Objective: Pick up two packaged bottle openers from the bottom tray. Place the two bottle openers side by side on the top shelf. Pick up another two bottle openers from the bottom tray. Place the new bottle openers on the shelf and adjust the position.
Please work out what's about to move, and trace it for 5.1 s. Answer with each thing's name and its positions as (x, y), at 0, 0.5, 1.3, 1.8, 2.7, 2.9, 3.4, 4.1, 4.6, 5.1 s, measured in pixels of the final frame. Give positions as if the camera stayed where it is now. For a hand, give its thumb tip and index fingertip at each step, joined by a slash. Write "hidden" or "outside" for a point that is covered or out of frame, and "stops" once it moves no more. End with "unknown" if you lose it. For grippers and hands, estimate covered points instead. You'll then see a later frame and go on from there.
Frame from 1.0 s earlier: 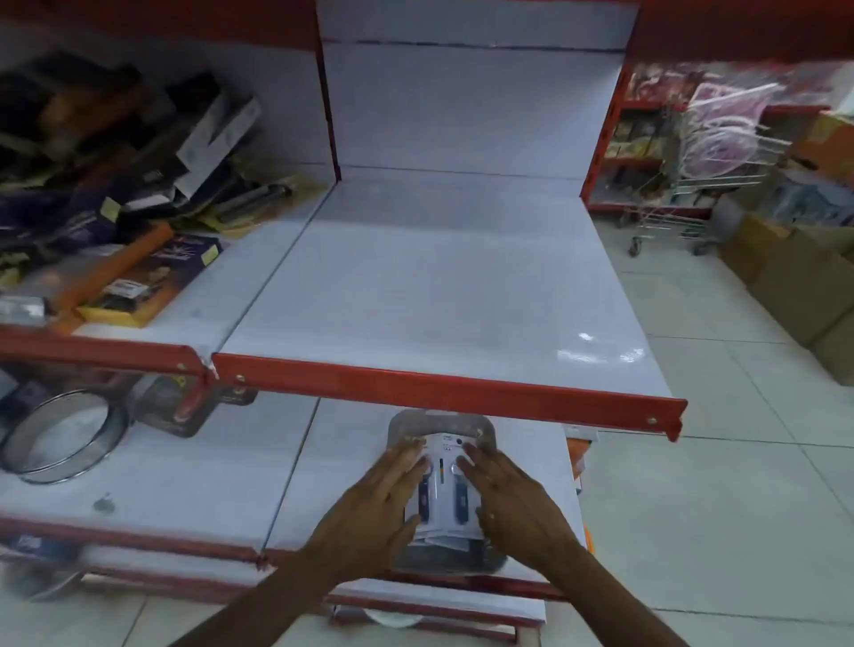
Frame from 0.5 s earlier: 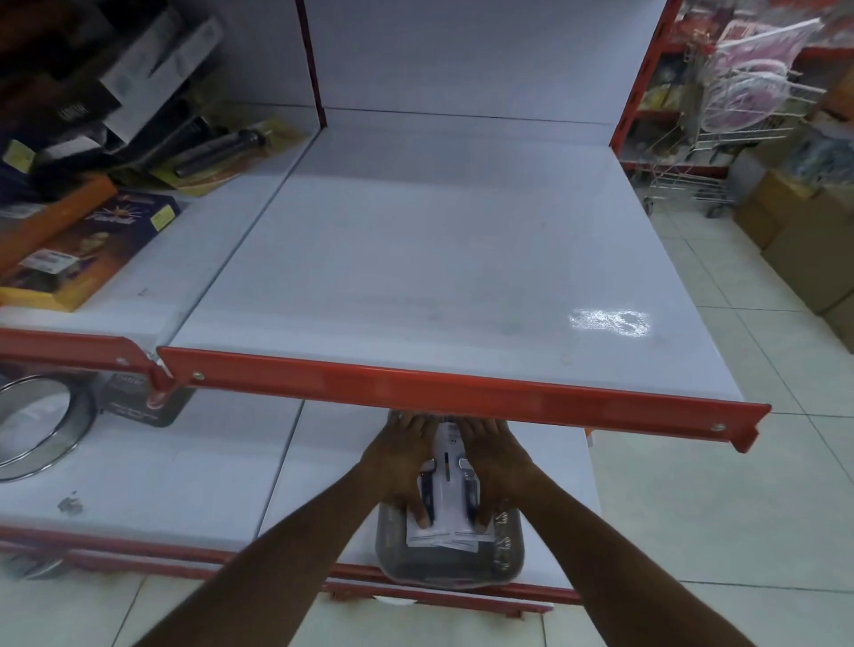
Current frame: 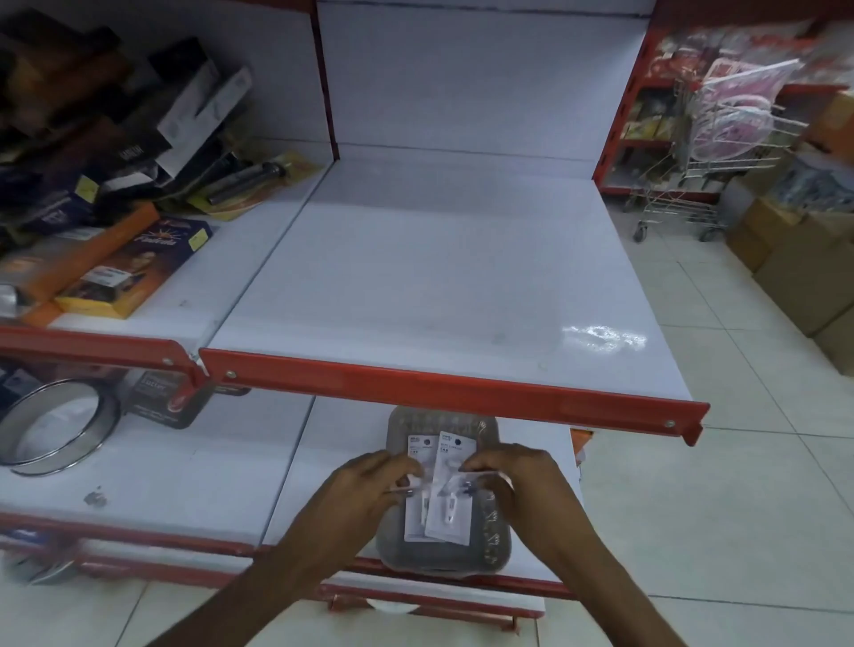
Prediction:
packaged black bottle opener: (403, 488) (373, 290) (393, 313) stops
packaged black bottle opener: (478, 480) (506, 288) (476, 323) stops
packaged white bottle opener: (419, 499) (419, 499) (419, 499) (417, 490) (426, 510) (424, 504) (419, 400) (538, 314) (535, 330) (540, 338)
packaged white bottle opener: (451, 496) (451, 496) (451, 496) (449, 488) (457, 488) (464, 492) (543, 360) (601, 316) (615, 341) (614, 347)
left hand: (405, 497)/(428, 469) (366, 230)/(353, 173) (390, 315)/(386, 258) (422, 515)/(426, 454) (420, 491)/(422, 427) (409, 484)/(405, 448) (415, 363)/(395, 308) (531, 275)/(518, 233) (537, 341)/(541, 288) (545, 357)/(546, 298)
right hand: (475, 485)/(464, 470) (537, 194)/(534, 161) (490, 314)/(502, 239) (459, 503)/(460, 443) (469, 458)/(464, 431) (478, 458)/(462, 455) (606, 303)/(595, 283) (613, 266)/(602, 249) (595, 338)/(603, 321) (591, 351)/(588, 314)

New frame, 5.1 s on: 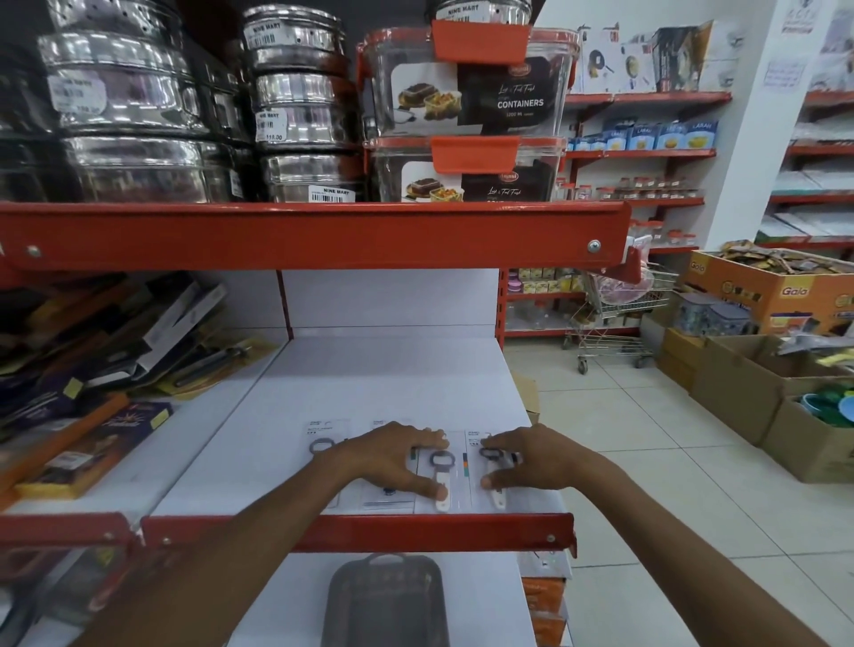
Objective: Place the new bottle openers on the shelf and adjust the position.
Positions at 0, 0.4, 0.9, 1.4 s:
left hand: (444, 490)/(448, 439) (409, 467)/(403, 415) (397, 479)/(398, 428) (397, 478)/(398, 428)
right hand: (479, 479)/(482, 448) (478, 481)/(462, 443) (478, 480)/(452, 455) (479, 480)/(451, 456)

